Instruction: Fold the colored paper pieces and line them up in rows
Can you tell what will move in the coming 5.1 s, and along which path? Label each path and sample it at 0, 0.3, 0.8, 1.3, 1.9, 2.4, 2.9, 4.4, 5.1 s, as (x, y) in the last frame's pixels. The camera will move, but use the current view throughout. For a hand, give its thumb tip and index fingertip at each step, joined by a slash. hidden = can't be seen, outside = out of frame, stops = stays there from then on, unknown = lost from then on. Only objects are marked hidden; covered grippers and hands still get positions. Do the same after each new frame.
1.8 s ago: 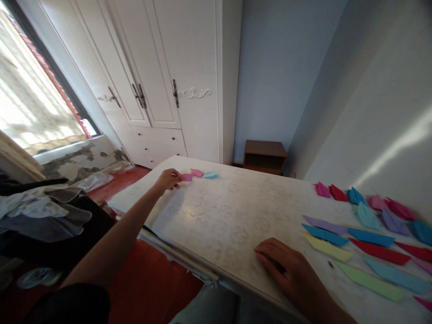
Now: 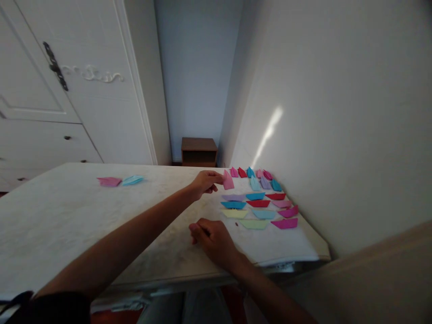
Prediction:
pink paper boat: (228, 181) (246, 182) stops
light blue paper boat: (132, 181) (132, 181) (132, 181) (132, 181) (132, 181) (132, 181) (132, 181) (140, 220) (136, 223)
left hand: (226, 178)/(224, 181) (244, 180)/(241, 182) (244, 182)/(241, 184) (250, 185)/(249, 179) (250, 181)/(245, 179) (197, 194)/(199, 197) (137, 224)/(142, 228) (128, 226)/(136, 218) (131, 231)/(130, 232)
right hand: (190, 225)/(193, 242) (188, 229)/(192, 242) (185, 234)/(191, 241) (186, 234)/(191, 241) (186, 234)/(190, 241) (188, 236)/(192, 246) (159, 214)/(161, 222) (126, 212)/(134, 205) (146, 214)/(150, 213)

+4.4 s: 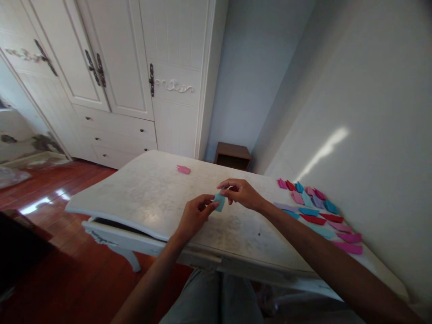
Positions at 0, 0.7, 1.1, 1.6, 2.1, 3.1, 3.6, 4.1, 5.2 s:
light blue paper boat: (219, 202) (220, 202) (223, 204) (280, 187) (287, 194) stops
pink paper boat: (184, 169) (184, 169) (184, 169) (184, 169) (184, 169) (184, 169) (184, 169) (191, 172) (280, 199)
left hand: (218, 203)/(216, 200) (222, 207)/(214, 209) (222, 209)/(215, 211) (222, 207)/(214, 213) (221, 208)/(213, 213) (222, 207)/(214, 213) (183, 165)/(176, 170) (195, 165)/(186, 168) (278, 184)/(272, 186)
right hand: (219, 192)/(218, 189) (231, 197)/(228, 199) (229, 205)/(229, 208) (283, 187)/(284, 191) (295, 187)/(290, 188) (276, 203)/(268, 202) (256, 231)/(248, 231) stops

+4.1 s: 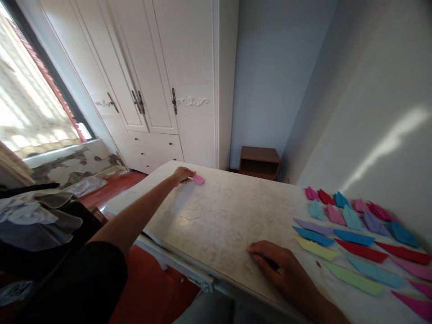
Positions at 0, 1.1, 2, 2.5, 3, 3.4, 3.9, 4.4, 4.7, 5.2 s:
pink paper boat: (198, 180) (283, 217) (287, 195) (294, 195) (294, 196) (298, 199) stops
left hand: (202, 173)/(194, 176) (279, 197)/(274, 199) (289, 183)/(286, 187) (299, 185)/(292, 190) (295, 190)/(290, 193) (300, 195)/(294, 195) (292, 189)/(283, 192) (236, 204)/(223, 209) (199, 221)/(185, 235) (213, 213)/(203, 223)
right hand: (255, 256)/(246, 255) (256, 256)/(248, 254) (256, 256)/(248, 251) (256, 255)/(247, 250) (256, 253)/(247, 248) (257, 253)/(247, 248) (257, 252)/(248, 248) (259, 246)/(252, 245) (257, 234)/(254, 237) (243, 243)/(240, 246)

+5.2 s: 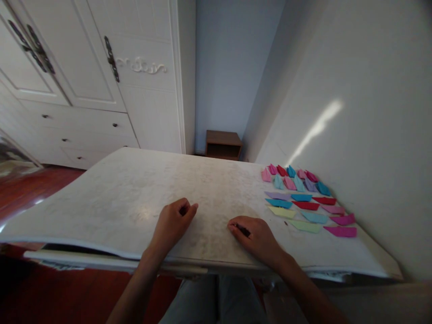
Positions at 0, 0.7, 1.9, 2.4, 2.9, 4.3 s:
light green paper boat: (304, 226) (304, 226) (304, 226) (304, 226) (304, 226) (221, 223)
yellow paper boat: (282, 212) (282, 212) (282, 212) (282, 212) (282, 212) (210, 207)
blue paper boat: (279, 203) (279, 203) (279, 203) (279, 203) (279, 203) (208, 196)
lavender paper boat: (278, 195) (278, 195) (278, 195) (278, 195) (278, 195) (221, 185)
blue paper boat: (301, 197) (301, 197) (301, 197) (301, 197) (301, 197) (221, 191)
magenta paper boat: (341, 231) (341, 231) (341, 231) (328, 230) (317, 229) hidden
right hand: (231, 226)/(228, 230) (236, 224)/(230, 226) (298, 215)/(292, 204) (314, 209)/(315, 204) (306, 199)/(311, 192) (220, 197)/(223, 188)

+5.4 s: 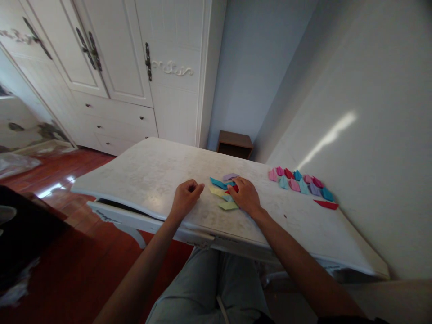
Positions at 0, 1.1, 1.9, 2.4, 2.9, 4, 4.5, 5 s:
red paper boat: (288, 174) (288, 174) (288, 174) (288, 174) (288, 169) (246, 170) (238, 168) (238, 168)
blue paper boat: (327, 194) (327, 194) hidden hidden hidden (277, 181) (288, 191) (298, 201)
left hand: (203, 185)/(198, 194) (204, 184)/(197, 195) (206, 186)/(199, 196) (241, 182)/(236, 180) (290, 173)/(286, 164) (248, 176)/(245, 166) (212, 170)/(209, 163) (191, 175)/(184, 168)
right hand: (229, 186)/(231, 180) (242, 180)/(238, 177) (303, 176)/(308, 172) unknown

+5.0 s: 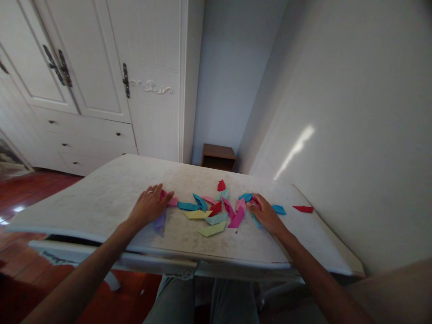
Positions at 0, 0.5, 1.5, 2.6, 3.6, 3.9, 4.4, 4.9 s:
yellow paper boat: (197, 214) (198, 215) (207, 209) (209, 213) stops
red paper boat: (216, 208) (216, 208) (215, 197) (219, 199) stops
red paper boat: (304, 209) (304, 209) (304, 209) (287, 207) (244, 190) (214, 188) (199, 192) (200, 192)
magenta paper boat: (229, 209) (229, 209) (225, 220) stops
left hand: (171, 194)/(163, 186) (199, 224)/(189, 201) (208, 214)/(204, 194) (204, 205)/(203, 193) (200, 198)/(198, 192) (199, 196)/(200, 194) (196, 199)/(200, 194) (195, 200)/(199, 196)
right hand: (248, 203)/(249, 194) (247, 213)/(249, 202) (237, 204)/(239, 191) (284, 208)/(282, 208) (241, 190)/(239, 189) (212, 189)/(212, 186) (210, 194)/(206, 190) (256, 210)/(255, 210)

